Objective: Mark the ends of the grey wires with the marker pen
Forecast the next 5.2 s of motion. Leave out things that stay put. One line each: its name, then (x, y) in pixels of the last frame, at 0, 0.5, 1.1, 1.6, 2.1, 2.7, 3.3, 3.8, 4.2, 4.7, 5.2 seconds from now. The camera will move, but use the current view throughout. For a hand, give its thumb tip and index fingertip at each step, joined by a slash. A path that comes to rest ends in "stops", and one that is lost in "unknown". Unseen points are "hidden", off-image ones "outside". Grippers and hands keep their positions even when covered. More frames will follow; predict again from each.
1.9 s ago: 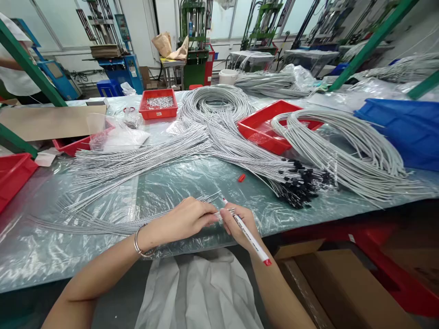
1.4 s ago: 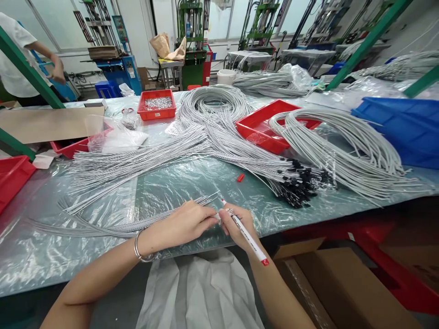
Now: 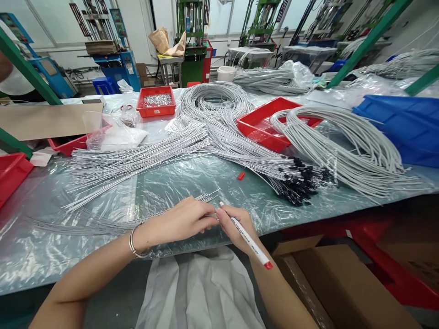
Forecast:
white marker pen with red end: (247, 237) (257, 248) (249, 255) (252, 239) (259, 231) (253, 255) (245, 259) (242, 259) (254, 243) (248, 250) (247, 245)
small bunch of thin grey wires: (215, 215) (213, 208) (220, 210) (216, 220) (218, 217) (218, 211) (221, 212) (219, 214) (220, 217) (217, 224) (215, 223)
left hand: (221, 221)/(211, 230) (217, 211)/(208, 224) (229, 213)/(219, 226) (225, 225)/(218, 234) (218, 220)/(207, 233) (218, 215)/(208, 228) (225, 213)/(216, 228) (226, 218)/(216, 229) (229, 219)/(219, 234) (222, 231)/(212, 241) (217, 229)/(211, 239)
right hand: (218, 210)/(226, 230) (230, 209)/(221, 194) (229, 217)/(224, 200) (223, 213)/(230, 229) (228, 206)/(233, 228) (234, 218)/(231, 198) (230, 219)/(231, 200) (224, 222)/(225, 202) (228, 218)/(223, 216) (217, 223)/(226, 237) (218, 219)/(230, 236)

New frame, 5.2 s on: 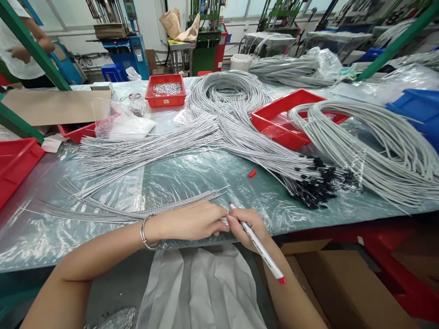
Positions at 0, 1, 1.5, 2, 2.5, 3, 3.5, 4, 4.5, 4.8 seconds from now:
white marker pen with red end: (259, 245) (257, 244) (270, 247) (255, 246) (272, 236) (271, 236) (269, 238) (266, 240) stops
small bunch of thin grey wires: (224, 220) (224, 219) (174, 232) (176, 233) (179, 232) (178, 232) (183, 229) stops
left hand: (227, 227)/(220, 236) (230, 222)/(217, 232) (233, 210)/(220, 225) (236, 209)/(226, 223) (237, 216)/(223, 227) (231, 222)/(217, 229) stops
right hand: (228, 216)/(239, 234) (228, 215)/(236, 230) (241, 209)/(233, 193) (235, 211)/(233, 195) (242, 208)/(236, 216) (245, 212)/(245, 212) (242, 217)/(245, 229) (241, 217)/(245, 230) stops

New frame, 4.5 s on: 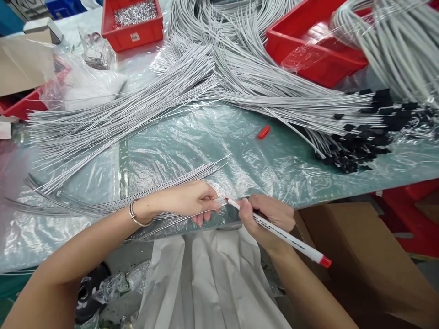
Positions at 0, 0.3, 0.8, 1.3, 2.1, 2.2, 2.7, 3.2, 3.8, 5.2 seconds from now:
white marker pen with red end: (278, 232) (279, 233) (282, 234) (284, 233) (288, 231) (292, 231) (305, 235) (297, 233) (288, 236) hidden
small bunch of thin grey wires: (165, 222) (164, 223) (164, 224) (163, 225) (163, 225) (163, 225) (154, 230) (142, 251) (136, 260) (196, 216)
left hand: (226, 207)/(210, 217) (225, 208)/(210, 218) (225, 207)/(209, 217) (224, 207)/(209, 217) (224, 208)/(210, 218) (225, 208)/(211, 218) (231, 191)/(226, 203) (232, 206)/(219, 221) (235, 215)/(234, 233) (186, 230)/(182, 213)
right hand: (243, 201)/(250, 220) (241, 201)/(250, 220) (244, 202)/(249, 221) (244, 203)/(252, 221) (245, 203)/(250, 220) (249, 203)/(249, 219) (281, 189)/(257, 187) (270, 193)/(252, 191) (265, 194)/(246, 193) unknown

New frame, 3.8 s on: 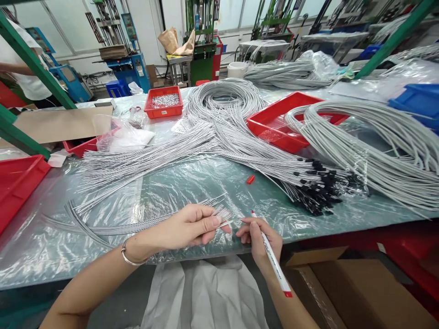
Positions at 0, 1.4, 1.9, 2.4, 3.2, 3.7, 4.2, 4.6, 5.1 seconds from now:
white marker pen with red end: (272, 256) hidden hidden hidden (270, 234) (272, 236) (271, 226) (240, 224) (248, 238)
small bunch of thin grey wires: (171, 244) (204, 233) (163, 192) (141, 164) hidden hidden hidden hidden hidden
small bunch of thin grey wires: (130, 228) (130, 228) (130, 228) (130, 228) (118, 224) (119, 229) (113, 235) (113, 242) (113, 241)
left hand: (227, 218)/(228, 236) (196, 244)/(193, 232) (143, 199)/(143, 203) (155, 150)/(156, 150) (190, 203)/(180, 212) (191, 216)/(181, 216) (194, 218)/(190, 229) (205, 221)/(204, 234) (206, 228)/(196, 239)

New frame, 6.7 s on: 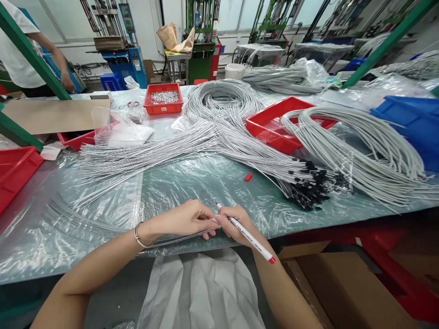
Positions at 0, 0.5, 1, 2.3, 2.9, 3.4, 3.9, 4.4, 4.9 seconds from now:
white marker pen with red end: (247, 234) (253, 239) (232, 248) (233, 217) (225, 217) (234, 225) (239, 225) (239, 228) (240, 224)
small bunch of thin grey wires: (125, 234) (125, 236) (131, 237) (212, 206) hidden hidden (133, 219) (130, 220) (129, 222)
left hand: (220, 226)/(216, 236) (219, 215)/(214, 225) (223, 212)/(217, 222) unknown
right hand: (215, 218)/(227, 232) (226, 208)/(217, 198) (220, 216)/(217, 196) (213, 201)/(223, 209) (206, 204)/(216, 209) (213, 204)/(221, 216) (214, 204)/(225, 218) (215, 206)/(226, 219) (217, 201)/(222, 217)

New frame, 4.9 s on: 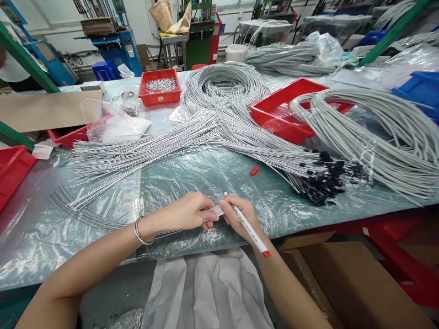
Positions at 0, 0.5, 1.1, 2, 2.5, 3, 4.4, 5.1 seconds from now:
white marker pen with red end: (248, 226) (248, 252) (240, 260) (244, 256) (263, 253) (266, 238) (261, 240) (260, 241)
small bunch of thin grey wires: (125, 228) (126, 234) (131, 239) (132, 237) (134, 241) (140, 236) (148, 232) (147, 231)
left hand: (220, 216)/(215, 227) (223, 213)/(216, 225) (225, 219)/(216, 227) (223, 213)/(217, 221) (223, 222)/(213, 227) (222, 227)/(213, 231) stops
right hand: (221, 201)/(227, 218) (227, 212)/(220, 193) (225, 218)/(223, 199) (227, 216)/(224, 196) (236, 219)/(229, 196) (243, 215)/(238, 210) (237, 218)/(235, 229) (235, 219)/(237, 231)

